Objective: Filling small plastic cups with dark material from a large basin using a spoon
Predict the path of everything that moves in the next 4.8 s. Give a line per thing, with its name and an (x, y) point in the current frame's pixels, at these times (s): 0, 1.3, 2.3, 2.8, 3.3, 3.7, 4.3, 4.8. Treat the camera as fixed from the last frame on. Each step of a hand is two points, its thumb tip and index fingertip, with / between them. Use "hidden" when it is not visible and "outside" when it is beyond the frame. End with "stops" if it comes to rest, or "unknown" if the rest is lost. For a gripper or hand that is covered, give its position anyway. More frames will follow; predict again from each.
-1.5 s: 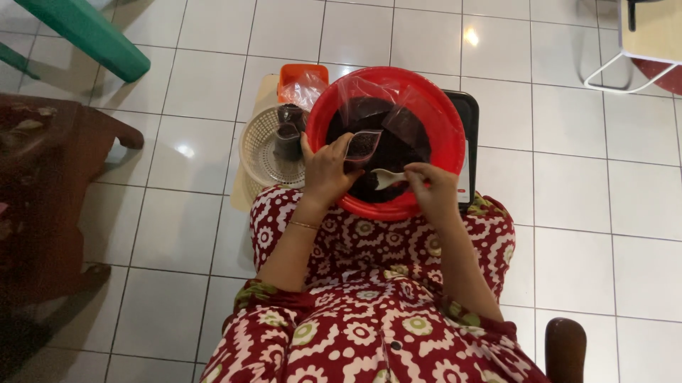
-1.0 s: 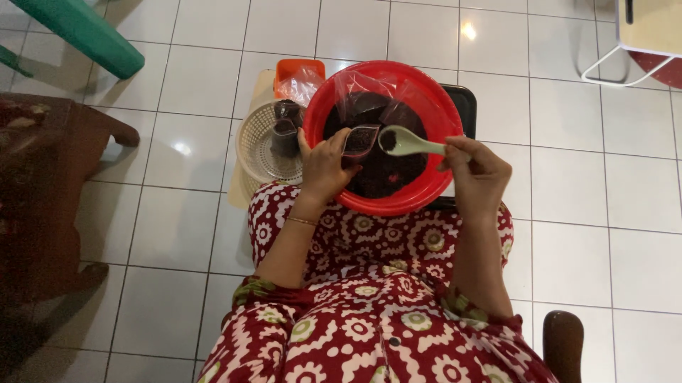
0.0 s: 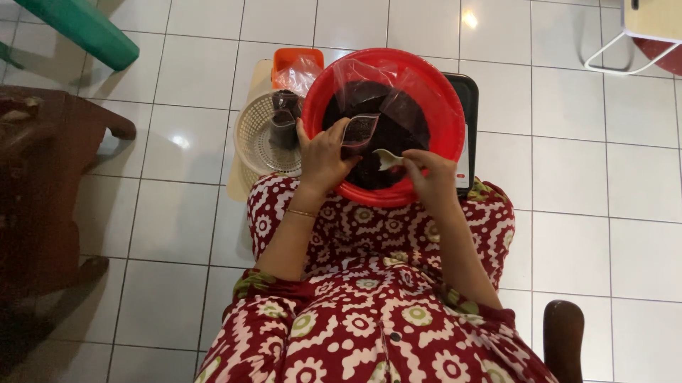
pale green plastic spoon: (391, 160) (395, 160) (403, 118) (396, 150) (403, 153) (391, 122) (410, 154) (395, 164)
right hand: (404, 161)/(402, 154) (407, 166)/(402, 163) (422, 144)/(418, 139) (404, 157)/(402, 154) (431, 155)/(429, 148) (417, 140)/(411, 134) (420, 158)/(415, 156) (406, 163)/(404, 157)

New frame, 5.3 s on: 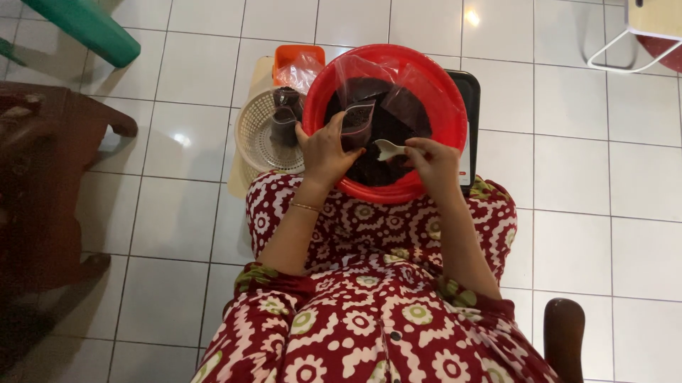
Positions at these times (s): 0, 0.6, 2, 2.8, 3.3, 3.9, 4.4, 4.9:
pale green plastic spoon: (392, 150) (393, 110) (407, 117) (408, 167) (406, 155) (416, 136) (416, 120) (396, 147)
left hand: (364, 146)/(346, 114) (364, 149)/(347, 117) (369, 157)/(362, 116) (371, 146)/(361, 110) (372, 148)/(361, 117) (376, 149)/(368, 116) (372, 145)/(363, 115) (368, 144)/(357, 103)
right hand: (405, 150)/(405, 144) (414, 131)/(413, 124) (430, 134)/(430, 125) (416, 164)/(415, 164) (423, 153)/(420, 147) (451, 141)/(451, 133) (436, 139)/(434, 133) (406, 155)/(403, 151)

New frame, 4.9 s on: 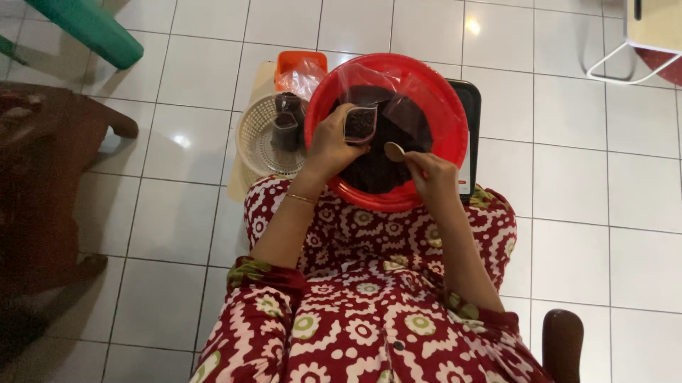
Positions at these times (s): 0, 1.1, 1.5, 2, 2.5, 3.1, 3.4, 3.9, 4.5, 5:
pale green plastic spoon: (397, 153) (400, 125) (405, 161) (403, 165) (398, 131) (410, 172) (401, 174) (408, 125) (403, 162) (406, 163)
small clear plastic pouch: (360, 124) (364, 138) (361, 129) (357, 129) (368, 139) (367, 135) stops
left hand: (370, 150)/(359, 109) (371, 157)/(367, 126) (371, 151)/(362, 113) (368, 152)/(359, 117) (375, 160)/(372, 129) (372, 159)/(371, 123) (374, 155)/(368, 122) (377, 159)/(369, 123) (377, 153)/(363, 115) (377, 155)/(366, 117)
right hand: (408, 161)/(404, 157) (423, 148)/(422, 143) (413, 167)/(413, 163) (426, 165)/(423, 158) (421, 151)/(421, 142) (419, 171)/(418, 170) (422, 168)/(417, 164) (439, 134)/(440, 122) (413, 167)/(410, 164) (437, 163)/(435, 156)

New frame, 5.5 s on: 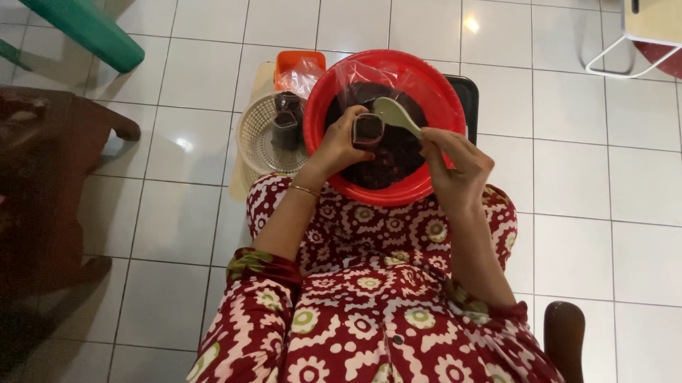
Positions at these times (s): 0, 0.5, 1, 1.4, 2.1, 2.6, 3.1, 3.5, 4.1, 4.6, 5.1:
pale green plastic spoon: (397, 116) (417, 148) (415, 149) (413, 152) (413, 157) (412, 157) (415, 154) (409, 157) (397, 164) (380, 153) (391, 148)
small clear plastic pouch: (368, 130) (361, 114) (240, 85) (259, 121) (263, 128) stops
small clear plastic pouch: (364, 82) (364, 82) (364, 82) (364, 82) (364, 82) (364, 82) (364, 82) (364, 82) (372, 82) (371, 137) (380, 150)
left hand: (375, 160)/(368, 112) (374, 140)/(361, 100) (269, 109)/(243, 73) (277, 135)/(256, 115) (271, 146)/(256, 118) (272, 151)/(258, 120) (261, 139)/(239, 112) (316, 103)/(319, 98) (352, 98)/(350, 98) (377, 158)/(380, 157) (386, 174)/(391, 169)
right hand: (423, 139)/(420, 131) (429, 157)/(427, 152) (426, 159)/(424, 155) (428, 168)/(424, 165) (429, 178)/(425, 173) (427, 179)/(425, 174) (427, 175)/(425, 170) (420, 171)/(419, 167) (411, 176)/(415, 168) (377, 168)/(376, 141) (388, 167)/(388, 152)

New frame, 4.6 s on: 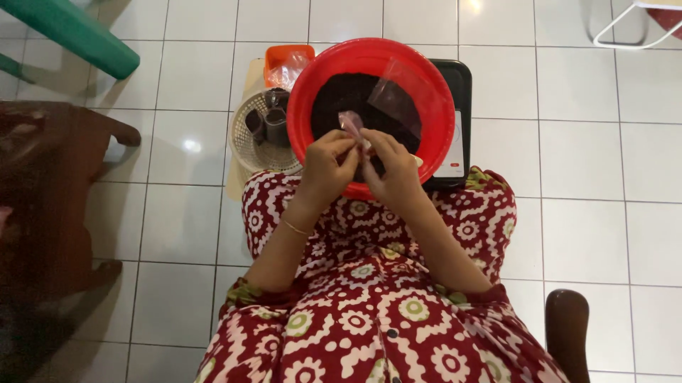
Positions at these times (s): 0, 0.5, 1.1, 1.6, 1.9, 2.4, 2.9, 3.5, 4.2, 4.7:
pale green plastic spoon: (365, 144) (376, 138) (386, 146) hidden hidden hidden (378, 147) (385, 143) (387, 125) (382, 102)
small clear plastic pouch: (352, 127) (362, 140) (380, 147) (375, 151) (366, 159) (394, 140) (386, 144) (322, 108) (332, 112) (352, 117)
left hand: (361, 149)/(365, 148) (372, 165)/(377, 159) (370, 153)/(375, 149) (373, 145)/(388, 140) (375, 155)/(384, 146) (397, 164)/(413, 103) (398, 170)/(410, 108) (349, 121)/(324, 70) (363, 130)/(333, 81) (379, 137)/(357, 88)
right hand: (363, 159)/(360, 132) (375, 158)/(373, 143) (384, 160)/(385, 149) (372, 170)/(380, 169) (378, 172)/(389, 162) (380, 163)/(374, 155) (385, 150)/(382, 142) (405, 153)/(402, 152) (401, 133)/(401, 127) (404, 117)/(398, 106)

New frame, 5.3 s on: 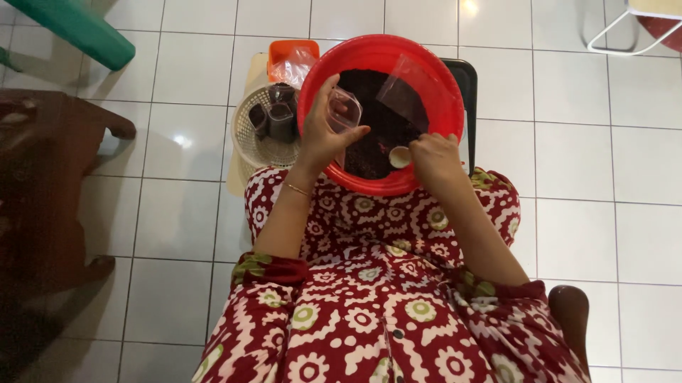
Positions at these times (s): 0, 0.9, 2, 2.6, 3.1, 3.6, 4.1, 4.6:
pale green plastic spoon: (402, 156) (394, 103) (391, 145) (404, 115) (390, 144) (377, 153) (404, 138) (407, 118)
small clear plastic pouch: (342, 113) (353, 125) stops
left hand: (370, 133)/(335, 77) (378, 145)/(357, 98) (374, 140)/(347, 91) stops
right hand: (420, 157)/(416, 157) (415, 119)/(408, 111) (407, 150)/(406, 145) (422, 128)/(415, 124) (411, 153)/(400, 152) (391, 163)/(386, 166) (419, 146)/(418, 140) (424, 132)/(417, 129)

